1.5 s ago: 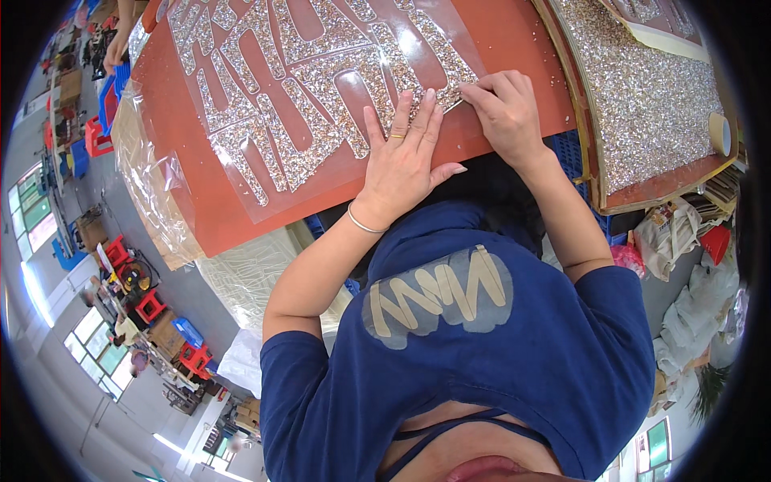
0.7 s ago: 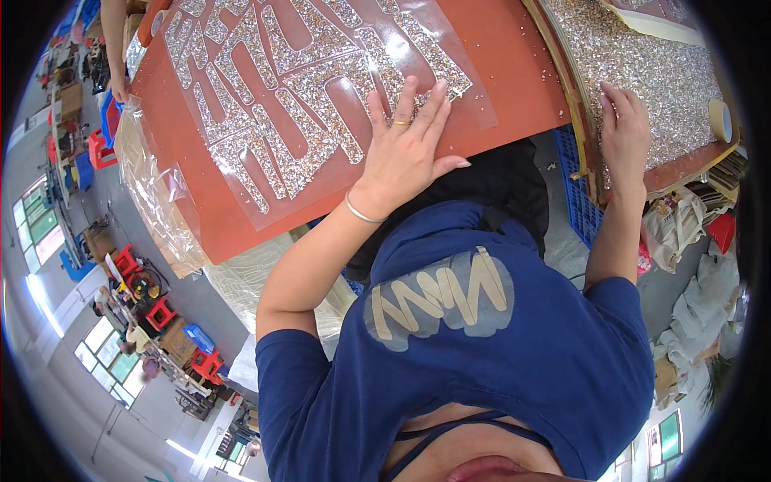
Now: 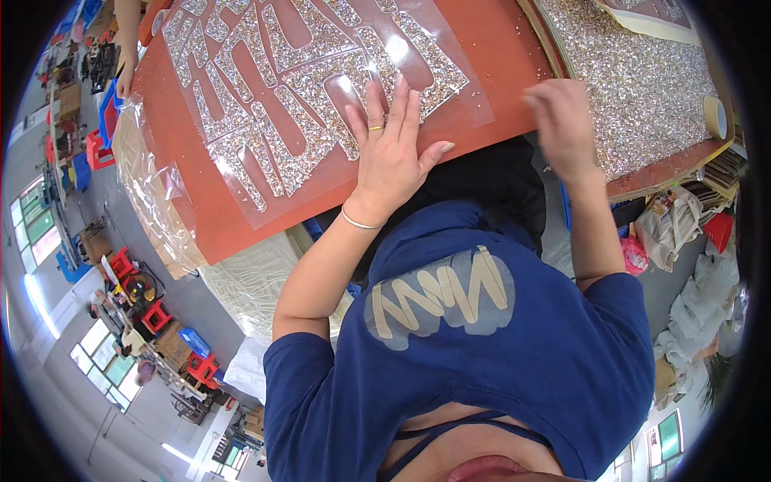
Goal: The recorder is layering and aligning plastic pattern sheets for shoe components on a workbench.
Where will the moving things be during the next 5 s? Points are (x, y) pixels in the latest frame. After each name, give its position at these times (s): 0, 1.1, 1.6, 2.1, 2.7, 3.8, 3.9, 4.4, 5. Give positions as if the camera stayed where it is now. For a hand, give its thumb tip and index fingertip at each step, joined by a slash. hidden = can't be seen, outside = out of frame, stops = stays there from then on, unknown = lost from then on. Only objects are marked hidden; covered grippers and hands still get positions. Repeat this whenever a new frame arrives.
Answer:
left hand: (450, 151)/(418, 99) (448, 162)/(426, 111) (461, 167)/(437, 108) (454, 151)/(425, 96) (414, 142)/(382, 108) (416, 151)/(404, 130) (406, 143)/(391, 119) (405, 142)/(402, 126) (402, 143)/(400, 130)
right hand: (532, 97)/(534, 93) (492, 106)/(480, 77) (478, 112)/(463, 91) (615, 91)/(616, 83) (604, 75)/(609, 76) (606, 64)/(609, 66) (520, 40)/(525, 40) (377, 15)/(374, 15) outside

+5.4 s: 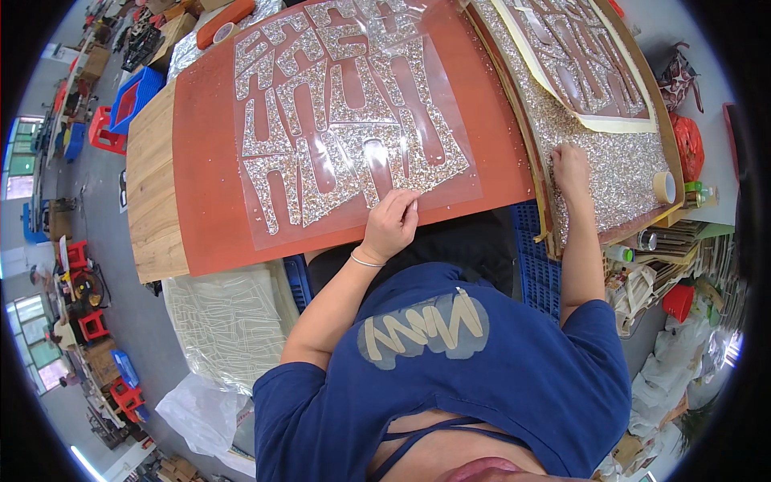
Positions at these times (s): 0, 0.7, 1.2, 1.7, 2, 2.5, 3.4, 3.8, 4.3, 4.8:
left hand: (412, 204)/(415, 195) (414, 205)/(420, 198) (415, 208)/(421, 200) (417, 210)/(423, 201) (417, 210)/(423, 201) (415, 206)/(421, 199) (416, 208)/(421, 200) (417, 205)/(422, 199) (303, 191)/(307, 180) (311, 208)/(292, 194)
right hand: (555, 152)/(559, 154) (437, 102)/(440, 99) (448, 116)/(439, 98) (444, 119)/(433, 102) (442, 119)/(425, 102) (445, 107)/(433, 96) (459, 74)/(459, 78) (443, 101)/(450, 100) (445, 101)/(453, 99) (461, 77)/(465, 78)

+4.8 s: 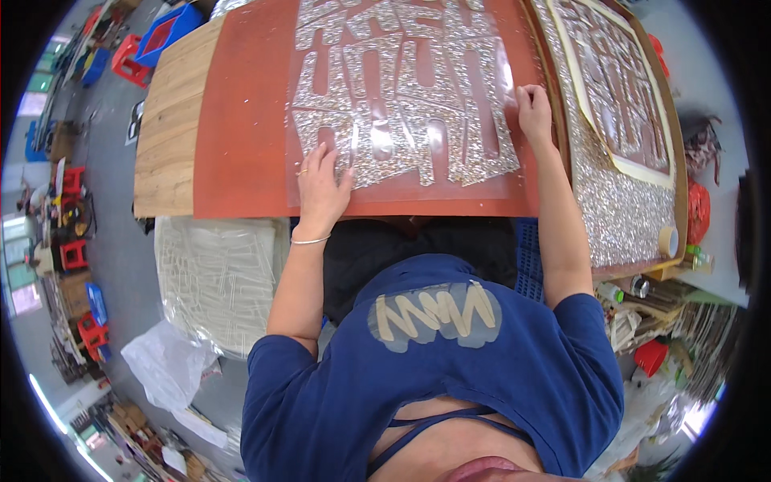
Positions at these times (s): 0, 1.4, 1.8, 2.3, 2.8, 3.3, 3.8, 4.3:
left hand: (346, 172)/(329, 154) (252, 139)/(238, 137) (252, 136)/(231, 137) unknown
right hand: (517, 89)/(520, 92) (604, 181)/(606, 183) (404, 105)/(404, 102) (399, 103)/(390, 99) (395, 92)/(399, 88) (409, 109)/(393, 97) (429, 99)/(421, 89) (604, 198)/(607, 199)

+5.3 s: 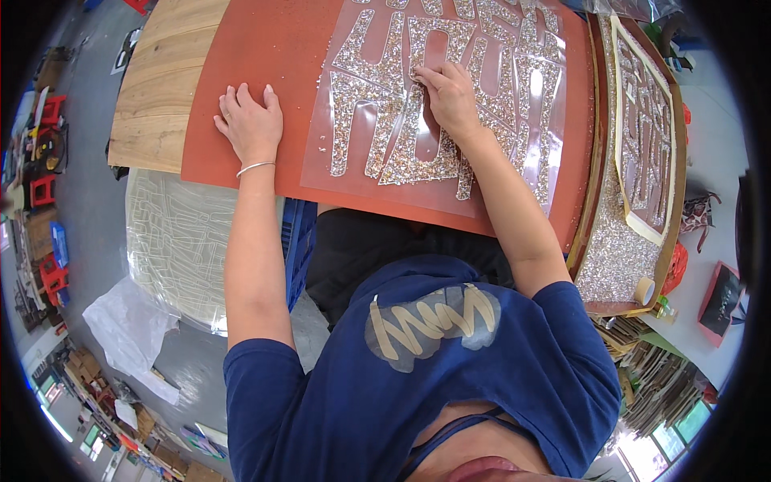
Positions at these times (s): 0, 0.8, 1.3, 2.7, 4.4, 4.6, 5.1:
right hand: (422, 81)/(418, 75) (412, 75)/(423, 65) (410, 74)/(424, 65) (560, 196)/(563, 194) (624, 189)/(630, 182) (666, 123)/(654, 106) (674, 55)/(650, 33)

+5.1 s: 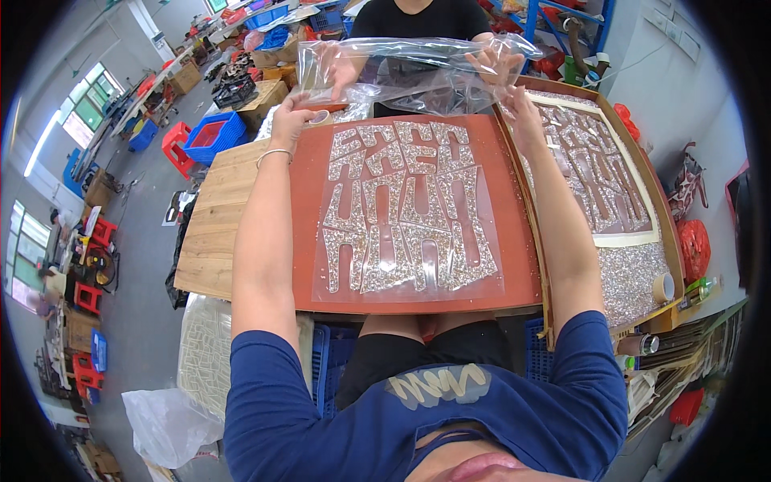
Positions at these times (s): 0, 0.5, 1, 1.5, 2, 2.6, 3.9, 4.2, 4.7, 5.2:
clear plastic film: (416, 70) (414, 86) (408, 112) (416, 151) (405, 180) (412, 204) (418, 201) (420, 194) (417, 201) (411, 208)
left hand: (317, 112)/(305, 92) (315, 126)/(318, 120) (342, 175)/(353, 177) (347, 212)/(354, 208) (328, 242)/(332, 232) (315, 259)/(317, 258) (323, 235)/(324, 246) (322, 240)/(324, 250) (329, 270)/(331, 281) (313, 266)/(316, 273)
right hand: (519, 87)/(508, 87) (486, 118)/(459, 121) (428, 126)/(400, 125) (431, 148)/(400, 145) (468, 208)/(462, 207) (487, 279)/(485, 280) (513, 269)/(511, 276) (518, 267)/(513, 271) (528, 273)/(522, 273) (512, 274)/(510, 276)

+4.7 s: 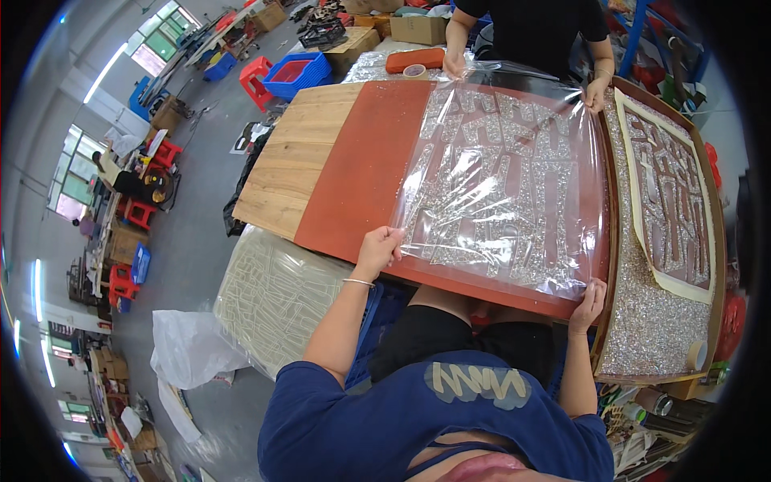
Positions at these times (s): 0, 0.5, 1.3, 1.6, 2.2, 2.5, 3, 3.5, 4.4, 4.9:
clear plastic film: (506, 178) (498, 184) (492, 196) (493, 195) (495, 196) (493, 202) (493, 193) (493, 191) stops
left hand: (402, 229)/(400, 240) (385, 220)/(386, 229) (375, 242)/(371, 252) (379, 243)/(372, 252) (380, 243)/(372, 249) (376, 242)/(367, 248) (381, 244)/(370, 252) (377, 245)/(369, 238) (429, 228)/(395, 203) (441, 177)/(425, 159)
right hand: (593, 285)/(587, 284) (578, 282)/(576, 283) (572, 289)/(571, 295) (573, 290)/(572, 295) (571, 289)/(570, 295) (566, 288)/(568, 294) (564, 288)/(568, 297) (566, 295)/(569, 277) (547, 265)/(576, 244) (546, 180)/(569, 167)

